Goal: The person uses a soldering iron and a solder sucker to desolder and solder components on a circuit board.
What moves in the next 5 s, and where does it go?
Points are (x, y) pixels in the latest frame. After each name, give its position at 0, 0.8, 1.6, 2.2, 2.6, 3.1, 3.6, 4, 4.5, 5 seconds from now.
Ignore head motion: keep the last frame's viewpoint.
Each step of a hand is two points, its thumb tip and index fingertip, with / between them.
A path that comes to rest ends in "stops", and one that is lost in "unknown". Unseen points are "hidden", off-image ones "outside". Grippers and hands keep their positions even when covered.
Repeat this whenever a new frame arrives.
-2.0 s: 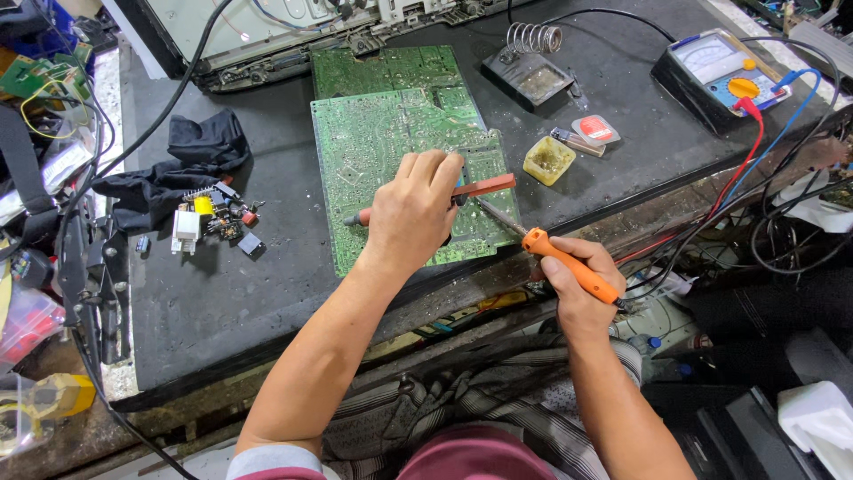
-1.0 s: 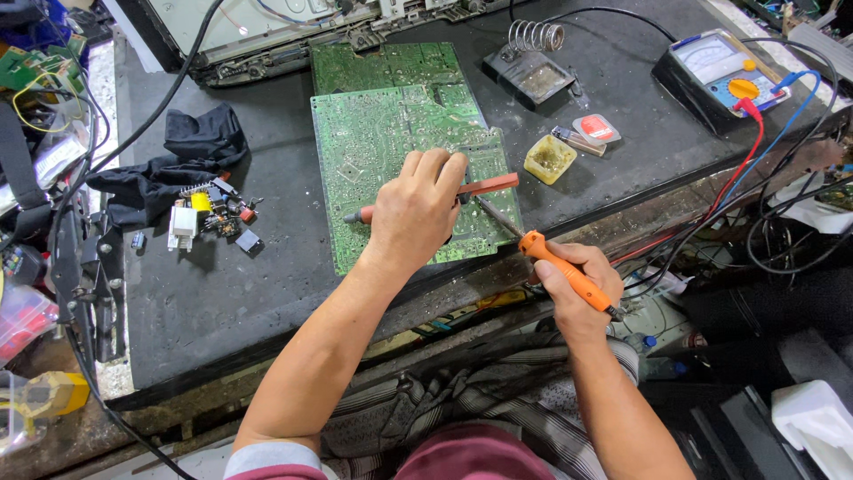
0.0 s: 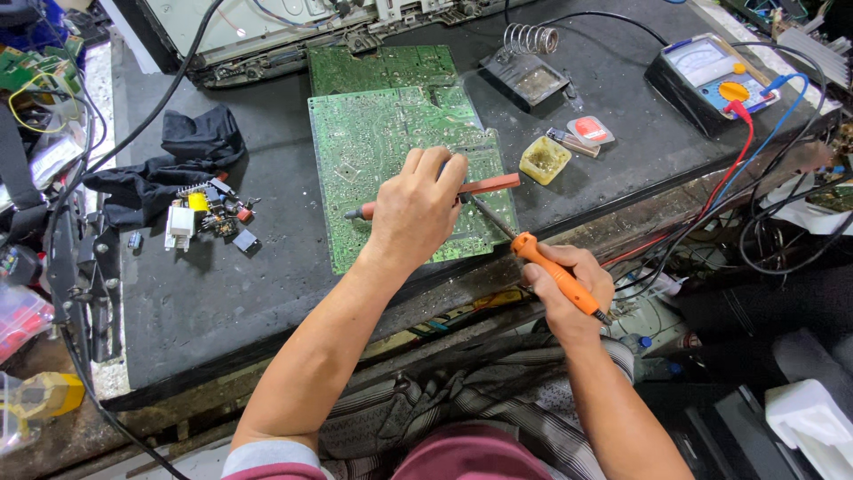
orange soldering iron: (537, 259) (538, 257) (532, 259) (526, 261) (555, 262) (610, 171) (560, 249) (548, 249) (533, 255) (525, 258)
red and black solder sucker: (435, 199) (433, 197) (433, 198) (365, 191) (256, 241) (274, 253) (275, 262) (276, 263) (276, 260) (257, 257)
blue solder wire spool: hidden hidden hidden (368, 169) (274, 237) (274, 240) (279, 244) (280, 244) (280, 242) (288, 249)
left hand: (452, 193)/(455, 171) (450, 199)/(453, 172) (454, 190)/(454, 172) (377, 184)/(365, 164) (280, 243)/(251, 226) (292, 261)/(273, 233) (294, 265)/(276, 236) (292, 265)/(276, 235) (294, 263)/(275, 233) (286, 248)/(257, 218)
right hand: (532, 264)/(546, 245) (529, 264)/(543, 246) (523, 271)/(532, 252) (515, 273)/(519, 258) (543, 270)/(555, 257) (600, 163)/(610, 164) (552, 259)/(564, 243) (540, 258)/(549, 248) (523, 265)/(525, 259) (518, 267)/(518, 262)

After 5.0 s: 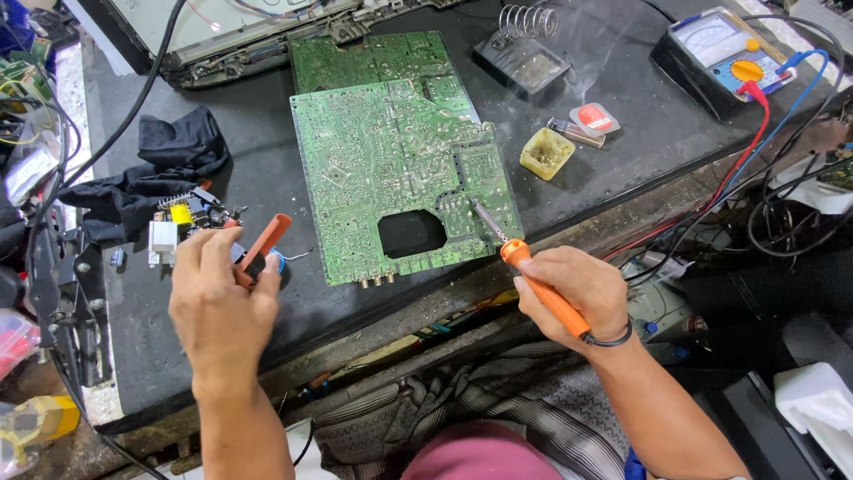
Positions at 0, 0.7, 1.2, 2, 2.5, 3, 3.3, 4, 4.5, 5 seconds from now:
orange soldering iron: (526, 267) (529, 269) (528, 269) (574, 248) (562, 227) (558, 228) (556, 230) (579, 235) (571, 245) (557, 235)
red and black solder sucker: (243, 273) (427, 130) (470, 98) (404, 266) (377, 236) (419, 142) (420, 135) (497, 139) (392, 249) (374, 212)
left hand: (273, 260)/(239, 232) (450, 137)/(448, 108) (484, 110)/(489, 91) (343, 261)/(432, 297) (397, 232)/(393, 198) (443, 140)/(437, 110) (445, 134)/(440, 104) (515, 159)/(514, 135) (331, 249)/(421, 273) (389, 208)/(389, 179)
right hand: (519, 276)/(518, 271) (521, 277)/(517, 270) (517, 285)/(524, 267) (572, 253)/(583, 234) (568, 228)/(571, 218) (564, 230)/(569, 218) (561, 234)/(566, 221) (587, 243)/(592, 231) (575, 254)/(586, 237) (562, 241)/(568, 227)

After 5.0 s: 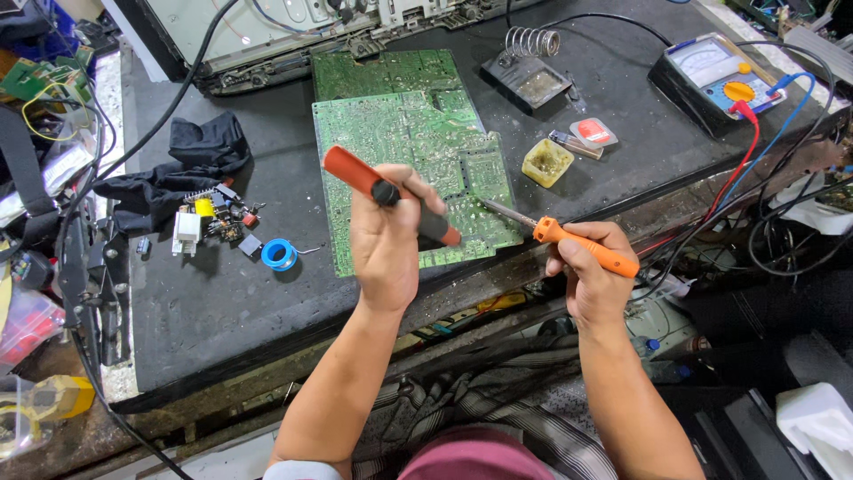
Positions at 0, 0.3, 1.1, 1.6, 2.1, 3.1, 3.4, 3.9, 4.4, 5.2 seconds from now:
orange soldering iron: (560, 236) (560, 236) (558, 220) (556, 219) (587, 237) (562, 223) (561, 216) (564, 213) (564, 223) (558, 228)
red and black solder sucker: (393, 199) (375, 190) (399, 165) (423, 147) (397, 178) (264, 229) stops
left hand: (405, 198)/(406, 173) (390, 188)/(382, 152) (421, 170)/(406, 131) (447, 152)/(442, 132) (434, 187)/(427, 172) (412, 284)/(333, 201) (411, 279)/(344, 205) stops
right hand: (564, 242)/(570, 229) (563, 241)/(569, 230) (568, 224)/(566, 212) (564, 223)/(565, 210) (585, 245)/(598, 228) (570, 219)/(567, 211) (571, 215)/(567, 206) (578, 216)/(571, 203) (573, 229)/(573, 218) (565, 233)/(566, 224)

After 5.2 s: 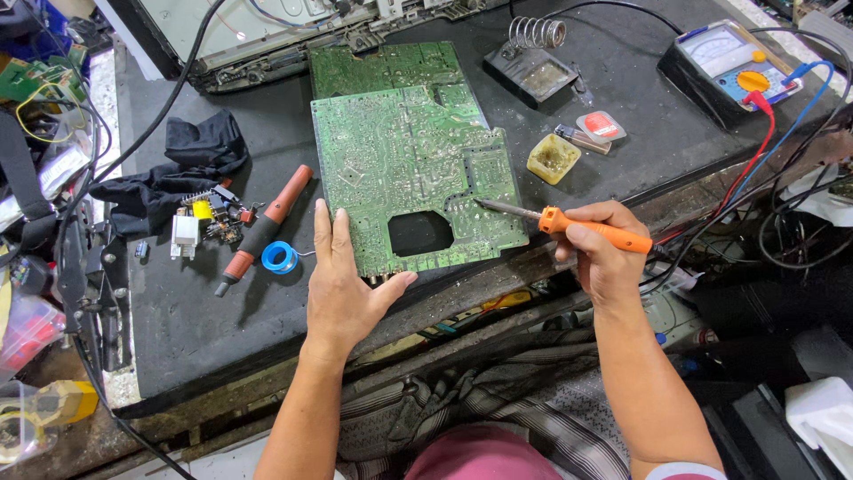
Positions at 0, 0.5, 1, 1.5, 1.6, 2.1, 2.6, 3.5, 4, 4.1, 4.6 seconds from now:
orange soldering iron: (565, 224) (574, 223) (577, 207) (617, 141) (612, 136) (615, 138) (616, 136) (606, 146) (604, 145) (604, 145) (486, 197)
large green and brown circuit board: (414, 180) (414, 180) (438, 159) (524, 96) (520, 95) (524, 96) (527, 95) (515, 102) (514, 102) (513, 103) (421, 138)
left hand: (413, 274)/(341, 206) (407, 275)/(331, 203) (406, 205)/(374, 158) (509, 152)/(480, 86) (475, 158)/(472, 152) (524, 179)/(511, 184) (530, 183)/(515, 187) (528, 179)/(519, 176) (525, 178)/(519, 181) (527, 177)/(520, 179) (484, 206)/(495, 202)
right hand: (573, 230)/(574, 220) (574, 234)/(581, 211) (535, 249)/(568, 206) (565, 185)/(600, 152) (567, 172)/(601, 139) (568, 174)/(602, 144) (566, 175)/(602, 146) (561, 179)/(590, 154) (561, 180)/(590, 155) (560, 179)/(589, 155) (469, 235)/(462, 214)

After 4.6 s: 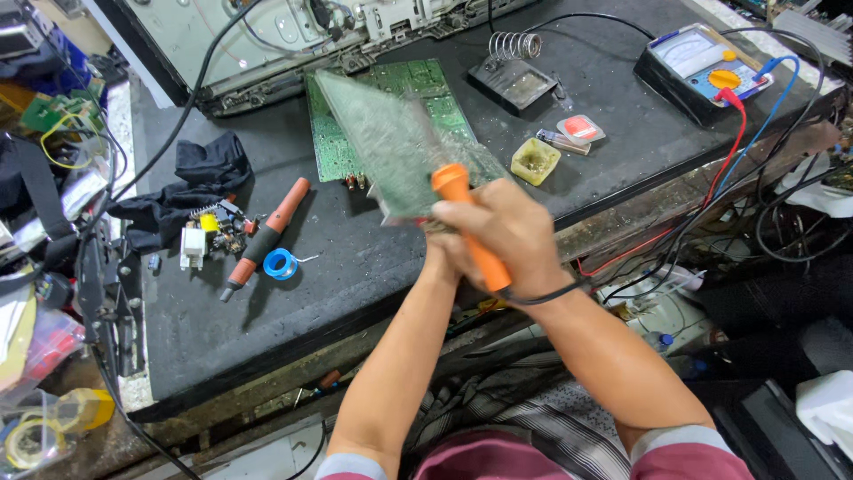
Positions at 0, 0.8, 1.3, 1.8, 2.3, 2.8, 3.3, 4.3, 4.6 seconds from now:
orange soldering iron: (458, 197) (576, 247) (579, 250) (569, 245) (568, 232) (570, 232) (545, 225) (542, 245) (542, 258)
large green and brown circuit board: (407, 149) (421, 214) (425, 215) (427, 216) (425, 216) (428, 215) (420, 221) (417, 212) (414, 218)
left hand: (473, 211)/(484, 207) (467, 232)/(484, 229) (481, 245)/(465, 271) (483, 246)/(474, 267) (487, 246)/(485, 259) (483, 249)/(461, 271) (508, 274)/(513, 280) (207, 256)/(205, 253) (250, 263)/(228, 256)
right hand: (445, 233)/(437, 213) (593, 285)/(580, 236) (580, 255)/(587, 239) (569, 250)/(576, 232) (571, 246)/(575, 219) (571, 243)/(575, 218) (523, 249)/(543, 235) (513, 278)/(542, 254) (519, 280)/(534, 256)

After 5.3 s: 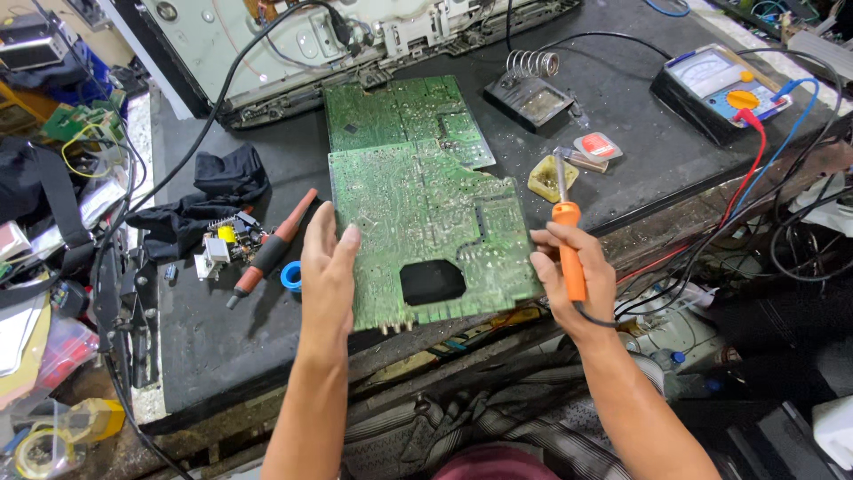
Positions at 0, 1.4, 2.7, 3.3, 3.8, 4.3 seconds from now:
orange soldering iron: (566, 227) (576, 257) (595, 271) (592, 279) (605, 296) (603, 310)
large green and brown circuit board: (429, 233) (431, 270) (439, 278) (418, 289) (426, 287) (413, 298)
left hand: (353, 231)/(323, 205) (338, 326)/(316, 309) (310, 322)/(294, 296) (290, 362)/(281, 334) (297, 329)/(284, 298) (287, 359)/(263, 338)
right hand: (537, 252)/(554, 226) (529, 314)/(569, 268) (543, 297)/(567, 289) (535, 300)/(563, 296) (545, 327)/(572, 323) (545, 325)/(569, 336)

